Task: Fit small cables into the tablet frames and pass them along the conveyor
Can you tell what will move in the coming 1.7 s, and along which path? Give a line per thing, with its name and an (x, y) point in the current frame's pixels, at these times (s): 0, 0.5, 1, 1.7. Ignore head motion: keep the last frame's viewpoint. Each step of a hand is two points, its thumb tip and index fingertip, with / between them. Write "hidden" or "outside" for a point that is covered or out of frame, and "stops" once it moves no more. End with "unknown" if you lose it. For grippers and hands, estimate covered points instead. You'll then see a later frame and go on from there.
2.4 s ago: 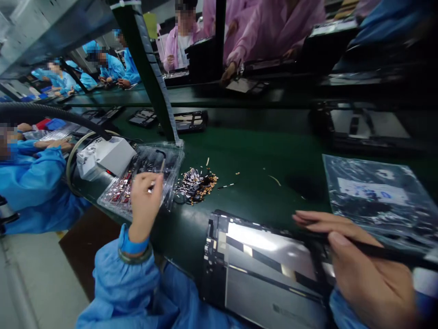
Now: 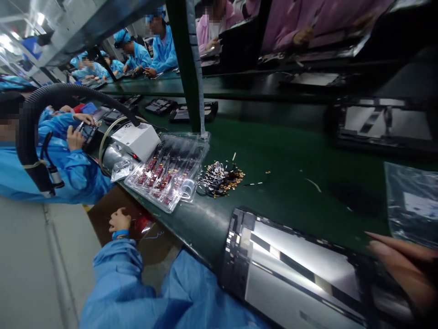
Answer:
black tablet frame with silver panel: (298, 274) (298, 274) (298, 274) (303, 283)
black tweezers: hidden hidden (324, 273) (315, 268)
small black cable: hidden hidden (305, 232) (317, 237)

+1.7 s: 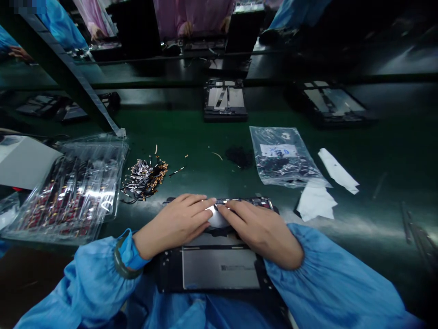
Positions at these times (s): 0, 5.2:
black tablet frame with silver panel: (224, 99) (213, 114)
left hand: (210, 223)/(213, 214) (148, 166)/(164, 164)
right hand: (233, 214)/(221, 208) (215, 103)/(228, 109)

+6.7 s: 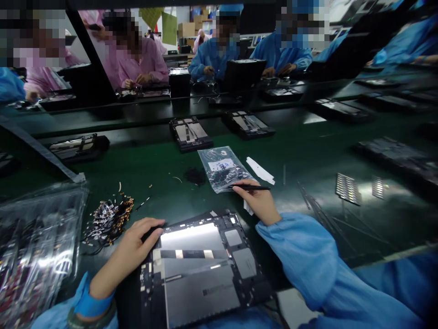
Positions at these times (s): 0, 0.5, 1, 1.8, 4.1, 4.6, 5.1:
black tweezers: (250, 187) (250, 188) (209, 213) (211, 214) hidden (184, 242) (195, 216)
small black cable: hidden hidden hidden hidden (106, 216) (167, 225) (174, 226)
left hand: (161, 230)/(165, 224) (160, 229)/(165, 224) (196, 247)/(193, 234) (161, 238)/(156, 230) (107, 232)/(124, 229) (165, 241)/(175, 248) (176, 245)/(184, 247)
right hand: (234, 186)/(235, 185) (233, 186)/(234, 186) (193, 220)/(197, 220) (192, 219)/(197, 220) unknown

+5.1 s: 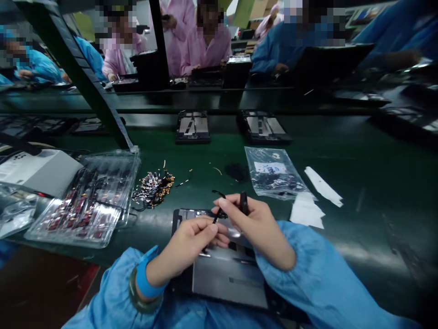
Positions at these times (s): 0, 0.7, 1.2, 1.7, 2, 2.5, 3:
black tweezers: (244, 205) (278, 203) (237, 242) (235, 241) (233, 241) (236, 243) (236, 244)
small black cable: (218, 207) (238, 223) (230, 217) (229, 218) (230, 218) (237, 223) (238, 223)
left hand: (219, 224)/(224, 229) (137, 215)/(139, 216) unknown
right hand: (221, 200)/(217, 205) (245, 201)/(242, 212) (243, 226)/(233, 218) (243, 229)/(232, 220) (243, 226)/(233, 222) (266, 237)/(248, 228) (262, 234)/(248, 227)

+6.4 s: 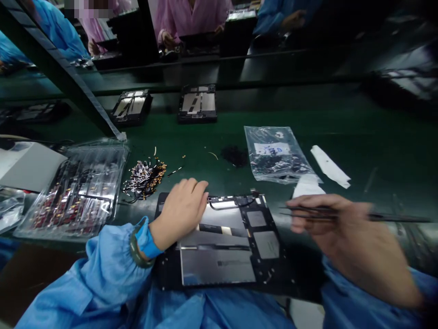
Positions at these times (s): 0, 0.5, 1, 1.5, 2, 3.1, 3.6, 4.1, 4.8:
black tweezers: (349, 215) (244, 189) (240, 194) (237, 190) (227, 190) (229, 191) (229, 190) (247, 181) (262, 184)
left hand: (206, 195)/(207, 187) (207, 203)/(213, 189) (202, 209)/(210, 203) (210, 213)/(211, 192) (208, 211)/(208, 191) (204, 209)/(208, 193) (205, 211)/(209, 194) (200, 214)/(214, 193) (199, 212)/(214, 197)
right hand: (346, 197)/(301, 207) (223, 190)/(224, 189) (219, 195)/(218, 195) (221, 189)/(225, 194) (218, 186)/(222, 194) (218, 187)/(223, 194) (218, 187)/(223, 196) (226, 180)/(231, 184) (238, 182)/(241, 189)

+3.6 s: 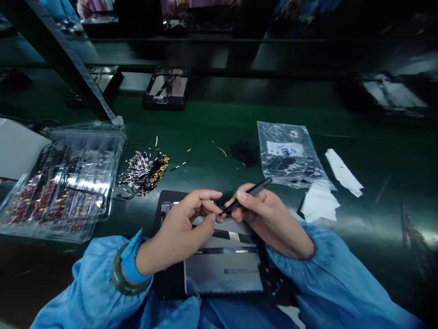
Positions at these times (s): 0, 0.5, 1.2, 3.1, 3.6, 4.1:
black tablet frame with silver panel: (167, 88) (167, 88) (167, 88) hidden (138, 85) (236, 99)
black tweezers: (246, 196) (267, 186) (286, 191) hidden hidden hidden
left hand: (215, 217)/(221, 198) (207, 217)/(224, 195) (206, 215)/(224, 200) (113, 177)/(123, 190) (123, 178)/(129, 183) (110, 182)/(151, 177)
right hand: (234, 192)/(236, 200) (242, 182)/(244, 186) (257, 187)/(257, 194) unknown

